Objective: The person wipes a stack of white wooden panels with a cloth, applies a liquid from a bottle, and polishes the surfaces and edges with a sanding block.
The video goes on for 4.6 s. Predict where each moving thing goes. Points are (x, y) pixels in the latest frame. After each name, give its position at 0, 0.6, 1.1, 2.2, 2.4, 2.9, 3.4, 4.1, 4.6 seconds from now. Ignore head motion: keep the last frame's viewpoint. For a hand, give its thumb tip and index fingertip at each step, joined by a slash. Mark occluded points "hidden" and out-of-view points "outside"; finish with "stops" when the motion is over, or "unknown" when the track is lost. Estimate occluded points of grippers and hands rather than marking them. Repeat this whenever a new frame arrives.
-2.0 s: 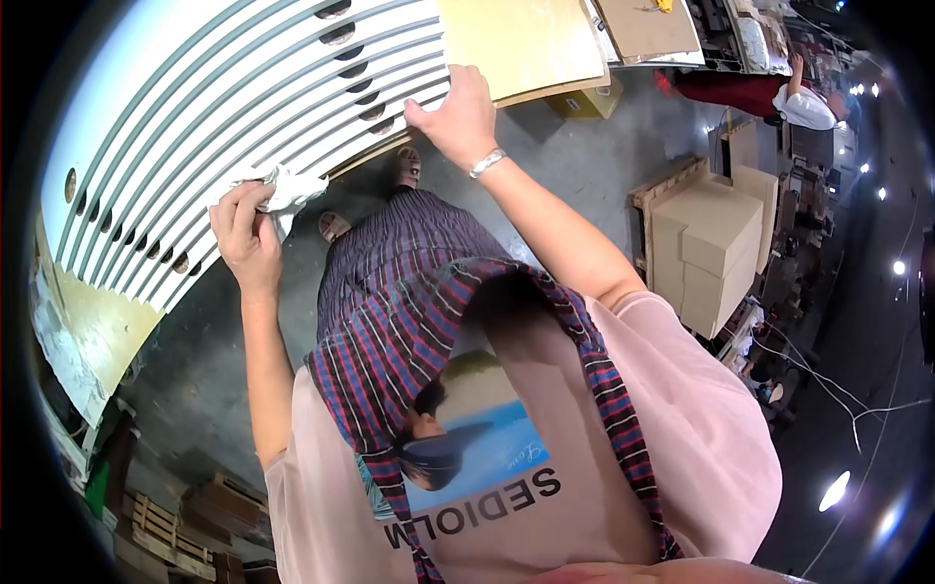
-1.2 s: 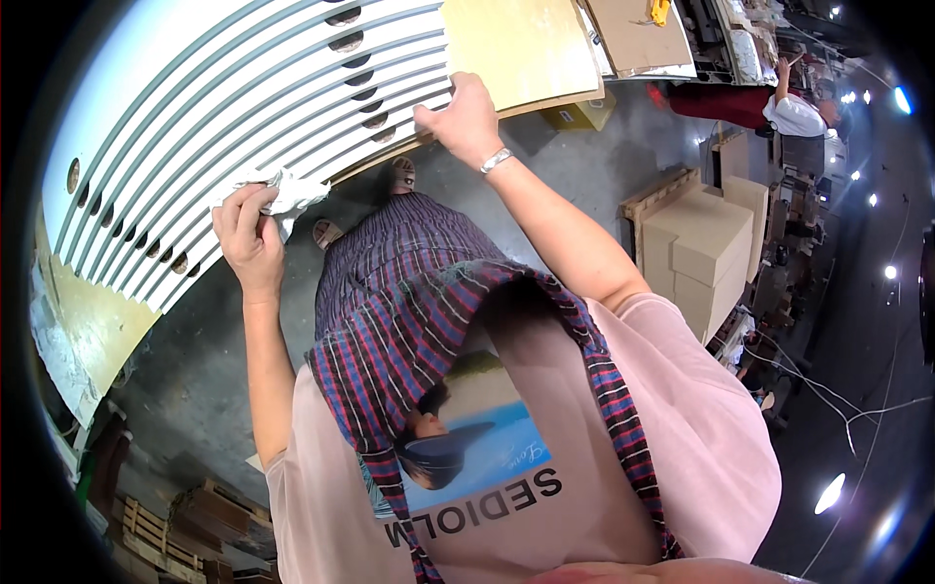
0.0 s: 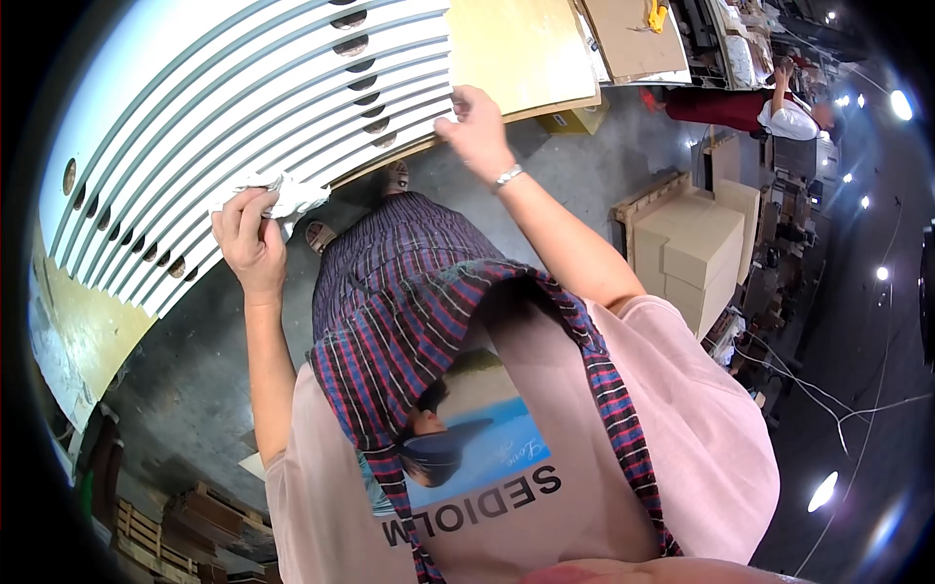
white wiping cloth: hidden (289, 199) (288, 195) (133, 340) (131, 346) (131, 343) (128, 344) (118, 319) (101, 285)
right hand: (444, 116)/(449, 102) (478, 119)/(476, 105) (463, 144)/(461, 104) (467, 62)/(458, 69) (468, 59)/(457, 70) (465, 64)/(453, 69) (463, 67)/(454, 74) (466, 65)/(454, 73) (470, 62)/(455, 69)

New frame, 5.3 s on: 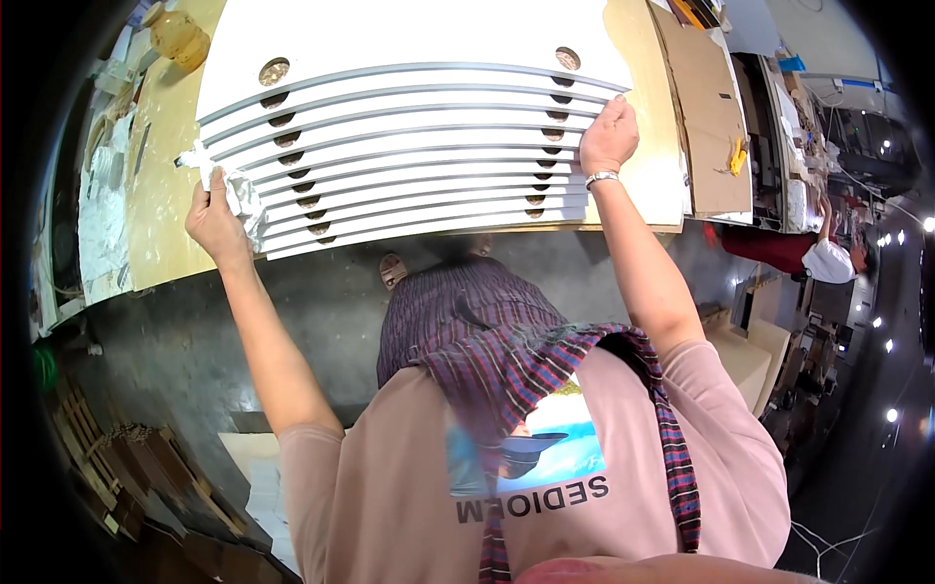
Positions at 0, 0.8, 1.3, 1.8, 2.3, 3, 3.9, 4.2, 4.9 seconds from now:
white wiping cloth: (234, 190) (241, 148) (300, 131) (387, 130) (383, 125) (446, 115) (395, 129) (254, 159) (418, 167)
left hand: (218, 169)/(223, 164) (241, 134)/(257, 111) (387, 105)/(398, 90) (390, 81)/(390, 61) (400, 86)/(383, 59) (464, 63)/(450, 52) (423, 137)/(415, 97) (270, 144)/(265, 137) (415, 169)/(422, 152)
right hand: (618, 95)/(607, 115) (615, 96)/(602, 111) (615, 76)/(595, 101) (604, 78)/(589, 103) (598, 77)/(585, 99) (591, 77)/(579, 93) (617, 65)/(602, 73) (622, 58)/(615, 66) (625, 56)/(618, 67)

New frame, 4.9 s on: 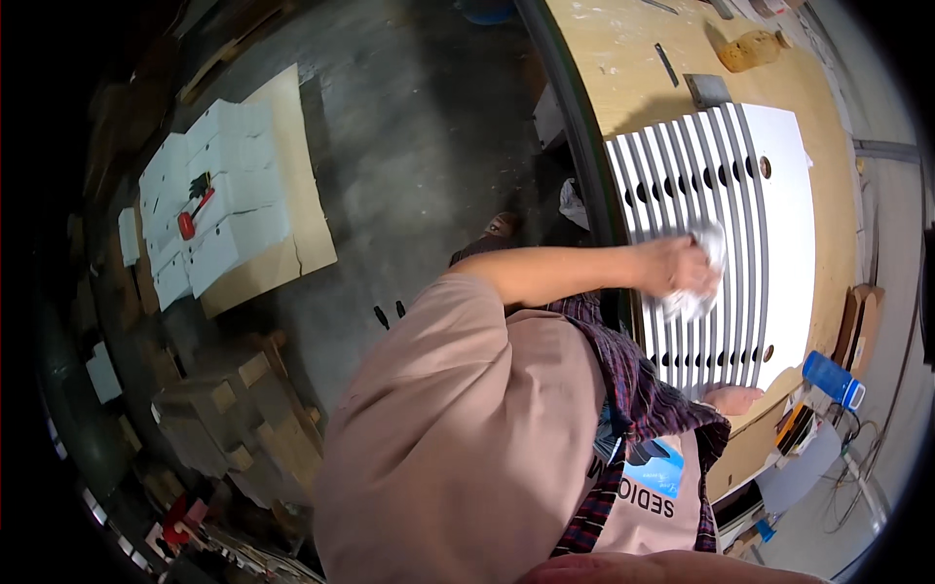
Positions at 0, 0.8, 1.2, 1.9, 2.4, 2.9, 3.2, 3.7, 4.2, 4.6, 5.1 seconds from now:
white wiping cloth: (698, 274) (678, 107) (671, 100) (704, 131) (712, 267) (671, 157) (667, 197) (645, 253) (770, 226) (777, 278) (760, 377)
left hand: (695, 271)/(711, 277) (649, 118)/(664, 115) (650, 104)/(673, 98) (681, 137)/(699, 123) (684, 243)/(715, 248) (649, 147)/(665, 139) (639, 162)/(661, 161) (629, 239)/(644, 240) (748, 198)/(776, 211) (752, 256)/(775, 269) (754, 346)/(755, 358)
right hand: (760, 394)/(746, 391) (753, 397)/(733, 387) (753, 397)/(734, 388) (752, 397)/(734, 389) (752, 397)/(736, 387) (752, 399)/(735, 391) (751, 400)/(735, 392) (749, 402)/(734, 394) (749, 398)/(736, 390) (748, 393)/(735, 385) (748, 381)/(733, 378)

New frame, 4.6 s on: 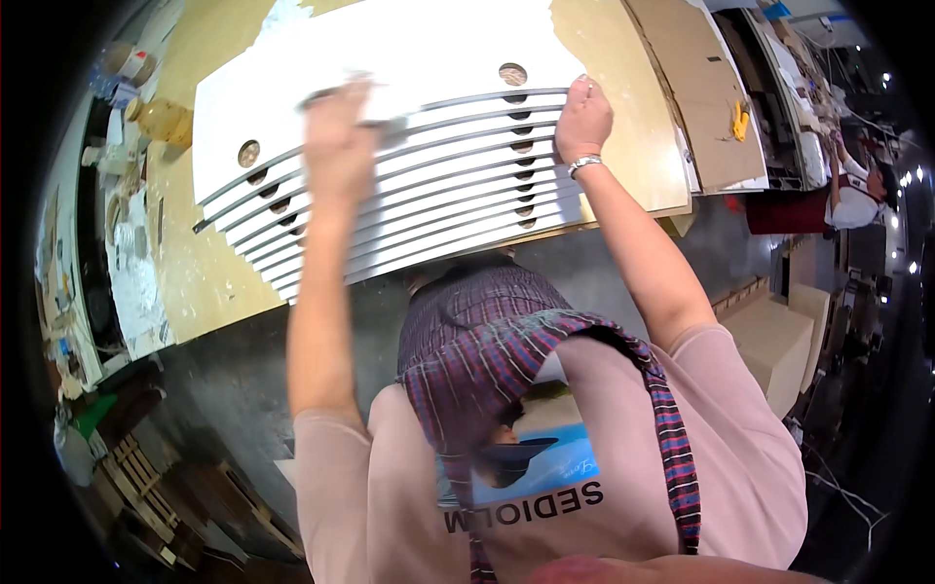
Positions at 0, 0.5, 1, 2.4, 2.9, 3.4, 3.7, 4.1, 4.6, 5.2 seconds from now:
white wiping cloth: (373, 105) (530, 98) (501, 35) (454, 101) (223, 265) (249, 300) stops
thin black scraper blade: (202, 225) hidden hidden hidden hidden (209, 221) (211, 228) (211, 241) (212, 257) (197, 256)
left hand: (362, 132)/(374, 91) (487, 110)/(511, 98) (462, 50)/(485, 33) (415, 126)/(441, 104) (218, 280)/(212, 274) (210, 232)/(206, 217) (207, 236)/(206, 230) (210, 256)/(207, 238) (211, 263)/(209, 251) (192, 268)/(188, 259)
right hand: (578, 77)/(568, 91) (559, 81)/(556, 98) (558, 89)/(559, 96) (549, 83)/(553, 97) (567, 85)/(566, 91) (601, 89)/(592, 101) (589, 90)/(584, 104) (568, 87)/(567, 98) (588, 87)/(580, 103) (588, 88)/(583, 103)

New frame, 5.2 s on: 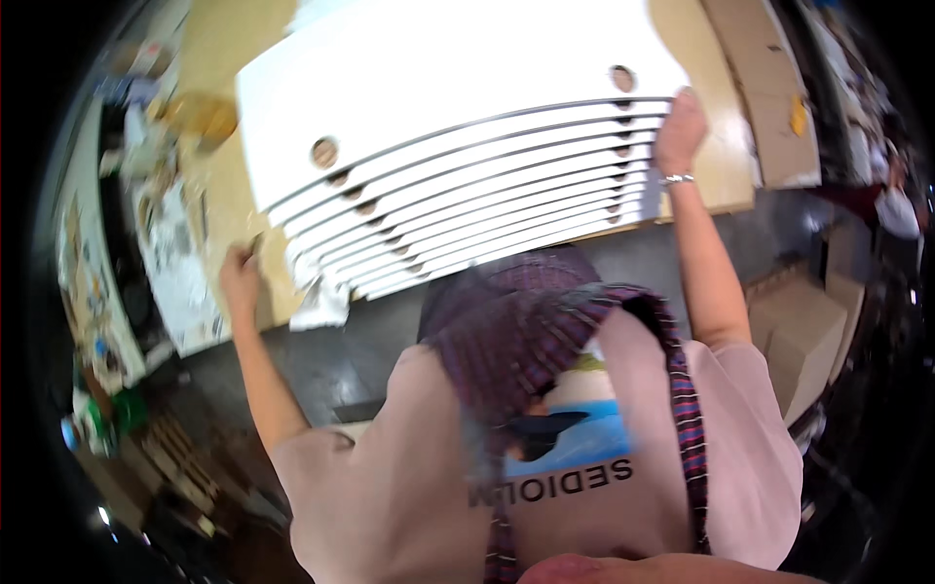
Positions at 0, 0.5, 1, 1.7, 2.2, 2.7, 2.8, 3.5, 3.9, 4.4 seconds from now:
thin black scraper blade: (254, 244) (640, 81) (639, 81) (644, 83) (649, 80) (656, 79) (654, 83) (654, 86) (659, 99) (618, 52)
left hand: (247, 254)/(242, 245) (585, 80)/(599, 70) (593, 74)/(605, 69) (588, 62)/(611, 62) (600, 58)/(614, 59) (612, 64)/(630, 65) (614, 68)/(631, 70) (621, 69)/(632, 70) (624, 80)/(640, 82) (576, 47)/(593, 46)
right hand: (683, 91)/(673, 102) (665, 88)/(658, 99) stops

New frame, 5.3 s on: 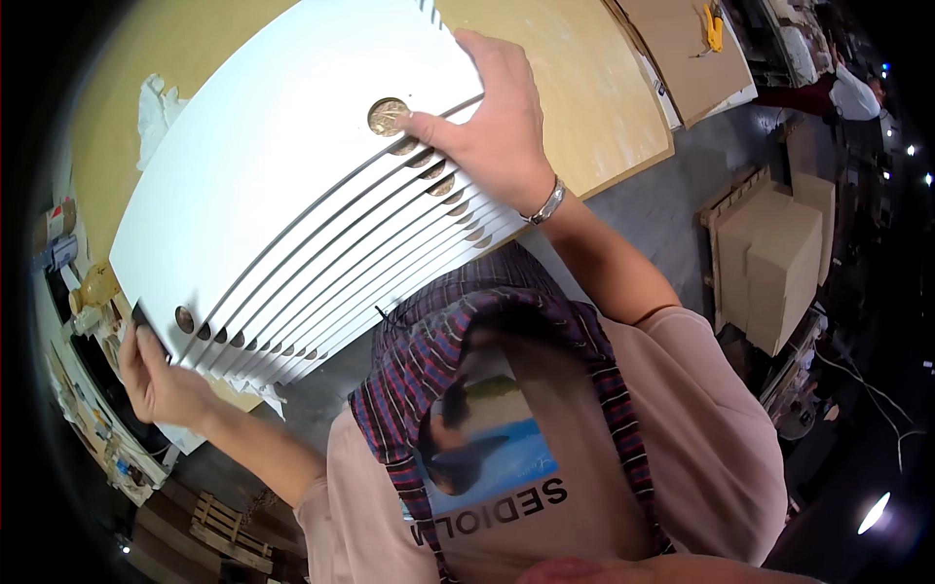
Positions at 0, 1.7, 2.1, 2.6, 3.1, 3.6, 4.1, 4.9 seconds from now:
white wiping cloth: (264, 393) (264, 393) (198, 407) (172, 433) (172, 428) (158, 440) (156, 444) (436, 93)
thin black scraper blade: (143, 321) (196, 387) stops
plastic bottle of yellow liquid: (98, 286) (124, 265) (107, 341) (134, 363) (131, 358) (119, 317) (112, 322) (112, 322)
left hand: (143, 335)/(133, 326) (226, 373)/(204, 373) (203, 379)/(203, 373) (180, 394)/(172, 379) (181, 392)/(174, 375) (180, 407)/(166, 385) (170, 348)/(159, 300) (386, 154)/(430, 118)
right hand: (416, 115)/(464, 42) (117, 266)/(103, 237) (108, 328)/(87, 312) (142, 330)/(137, 347) (140, 322)/(134, 337) (134, 292)/(109, 261) (446, 23)/outside (466, 62)/(456, 64)

